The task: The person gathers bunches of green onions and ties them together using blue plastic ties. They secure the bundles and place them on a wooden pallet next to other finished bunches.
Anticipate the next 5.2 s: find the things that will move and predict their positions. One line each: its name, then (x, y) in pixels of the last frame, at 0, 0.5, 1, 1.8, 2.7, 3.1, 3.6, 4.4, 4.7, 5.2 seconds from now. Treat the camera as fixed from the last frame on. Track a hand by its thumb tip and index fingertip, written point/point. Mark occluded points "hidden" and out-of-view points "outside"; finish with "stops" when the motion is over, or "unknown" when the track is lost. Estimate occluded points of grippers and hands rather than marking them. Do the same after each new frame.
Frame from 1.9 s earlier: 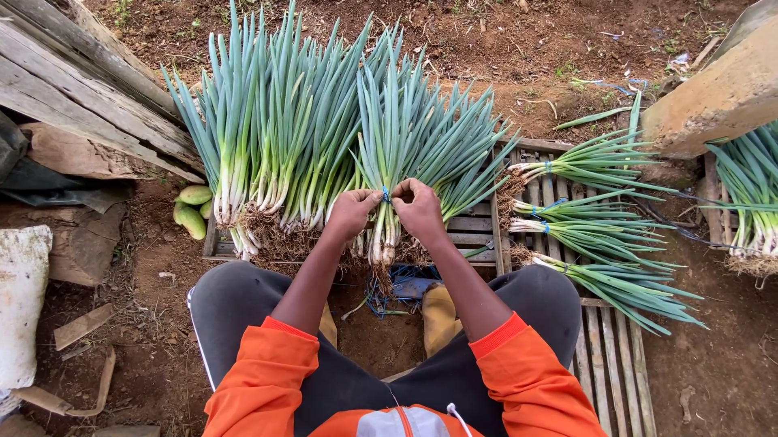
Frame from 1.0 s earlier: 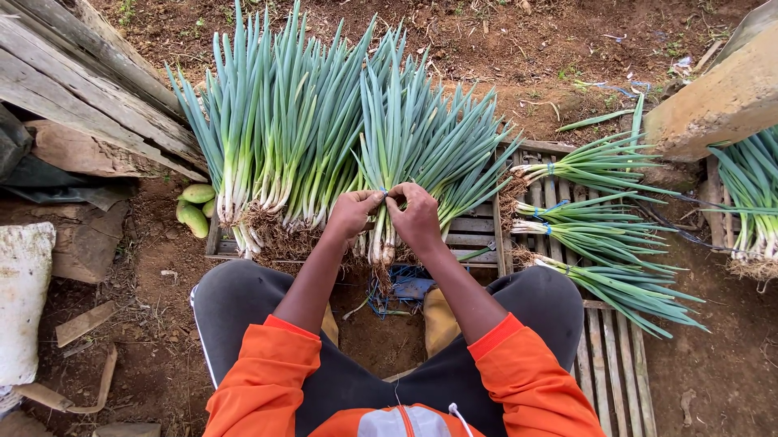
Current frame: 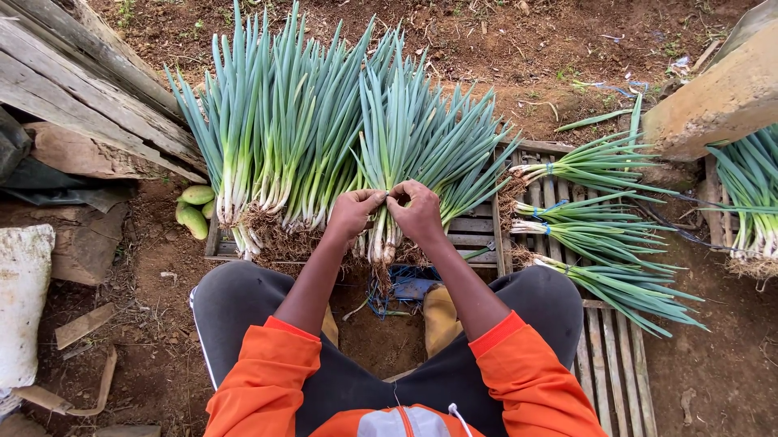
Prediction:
bunch of green onions: (389, 159) (387, 160) (389, 162) (386, 164) (386, 172) (392, 167) (452, 168) (513, 166) (527, 163) (626, 154)
blue plastic tie: (384, 194) (385, 197) (385, 200) (381, 203) (376, 214) (373, 215) (396, 221) (444, 192) (449, 188) (547, 161)
left hand: (383, 192)/(383, 194) (386, 206)/(388, 206) (379, 195)/(382, 188) (369, 193)/(375, 194) (385, 197)/(376, 212) (404, 222)/(377, 202) (401, 241)/(399, 209) (397, 231)/(385, 202) (401, 223)/(386, 204) (377, 191)/(376, 193)
right hand: (388, 200)/(390, 199) (392, 206)/(391, 206) (390, 206)/(389, 206) (392, 213)/(391, 214) (382, 213)/(382, 215) (392, 182)/(403, 192) (408, 174)/(432, 167) (481, 157)/(479, 158) (478, 156)/(474, 160) (576, 138)/(556, 150)

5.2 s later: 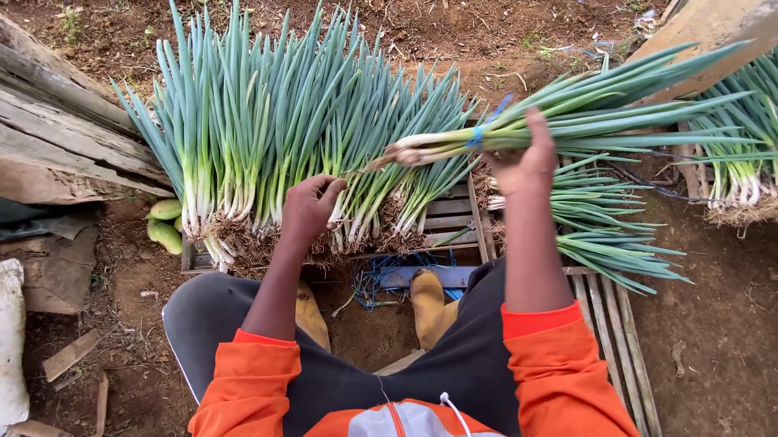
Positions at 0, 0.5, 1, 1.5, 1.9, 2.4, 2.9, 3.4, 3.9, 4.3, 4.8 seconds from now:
bunch of green onions: (541, 121) (601, 120) (578, 150) (561, 148) (550, 156) stops
blue plastic tie: (477, 137) (554, 117) (538, 154) (527, 151) (520, 158) stops
blue plastic tie: hidden hidden hidden hidden hidden hidden hidden hidden hidden (368, 258) (351, 222)
left hand: (342, 184)/(342, 187) (350, 205)/(351, 205) (349, 222)/(344, 212) (353, 220)/(344, 211) (348, 225)/(339, 217) (368, 279)/(360, 282) (379, 296)/(369, 290) (399, 303)/(391, 282) (379, 282)/(382, 279) (369, 264)/(367, 262) (339, 221)/(338, 226)
right hand: (535, 106)/(520, 120) (604, 102)/(589, 121) (572, 150)/(569, 171) (556, 152)/(548, 174) (541, 165)/(547, 170) (498, 127)/(504, 121) (425, 182)/(427, 171) (426, 176)/(425, 165) (421, 173)/(422, 162) (409, 187)/(409, 176) (362, 223)/(357, 226)

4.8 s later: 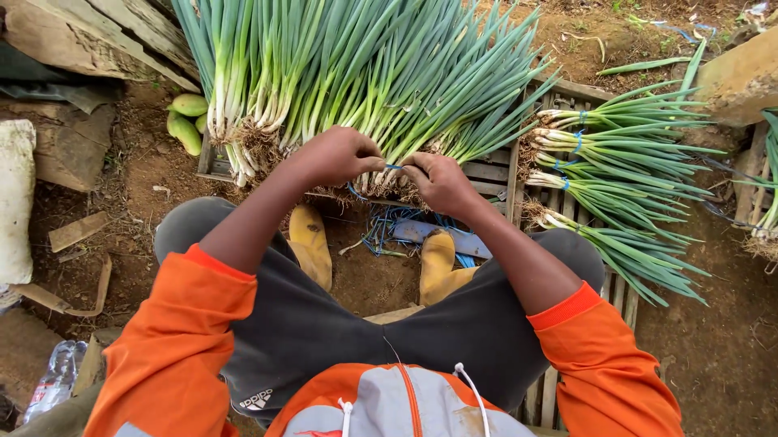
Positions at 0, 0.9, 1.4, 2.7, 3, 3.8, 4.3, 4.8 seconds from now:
bunch of green onions: hidden hidden hidden (346, 61) (351, 62) (375, 19) (397, 32) (396, 25)
blue plastic tie: (393, 168) (414, 94) (393, 133) (416, 64) (409, 69) (391, 115) (408, 117) (413, 109)
left hand: (382, 163)/(378, 168) (319, 95)/(319, 114) (406, 152)/(403, 162) (342, 126)/(316, 96) (358, 118)/(334, 106) (386, 103)/(364, 108) (395, 112)/(389, 130) (409, 105)/(397, 130)
right hand: (405, 170)/(397, 172) (510, 97)/(504, 100) (412, 129)/(401, 128) (423, 102)/(415, 94) (412, 106)/(408, 110) (406, 105)/(400, 105) (393, 109)/(397, 113) (405, 104)/(402, 104)

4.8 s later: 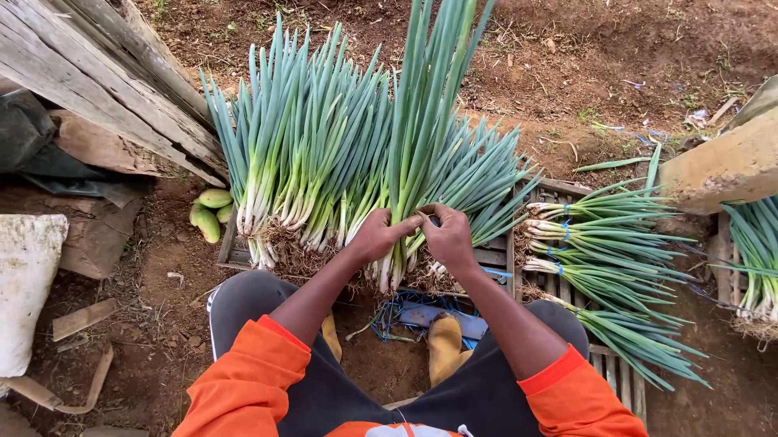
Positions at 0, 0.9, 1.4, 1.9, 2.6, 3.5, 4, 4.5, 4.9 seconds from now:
bunch of green onions: (412, 155) (388, 144) (382, 141) (348, 156) (342, 164) (364, 164) (375, 156) (359, 151) (370, 157)
blue plastic tie: (425, 217) (418, 206) (413, 208) (396, 223) (486, 241) (481, 167) (451, 195) (423, 222) (428, 227)
left hand: (423, 217)/(412, 235) (415, 209)/(408, 213) (415, 203)/(399, 207) (395, 206)/(403, 221) (405, 210)/(402, 221) (416, 219)/(411, 220) (422, 227)/(420, 201) (423, 218)/(419, 219) (422, 225)/(408, 235)
right hand: (417, 211)/(415, 211) (430, 209)/(427, 208) (418, 215)/(412, 216) (390, 236)/(389, 235) (398, 246)/(402, 247) (501, 185)/(500, 187) (416, 227)/(410, 223) stops

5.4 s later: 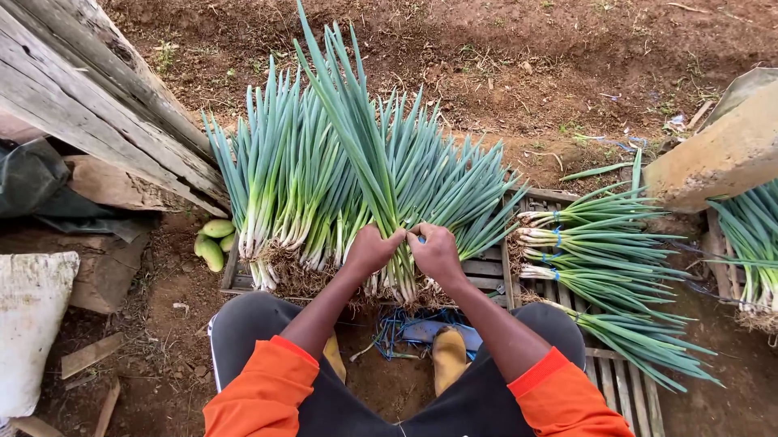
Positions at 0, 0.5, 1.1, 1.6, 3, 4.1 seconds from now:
bunch of green onions: (370, 174) (371, 181) (370, 177) (362, 184) (323, 197) (387, 192)
blue plastic tie: (417, 235) hidden hidden hidden (395, 224) (398, 238)
left hand: (403, 237)/(393, 244) (401, 243)/(396, 246) (405, 238)/(395, 250) (399, 222)/(396, 240) (380, 217)/(393, 217) (417, 225)/(418, 237)

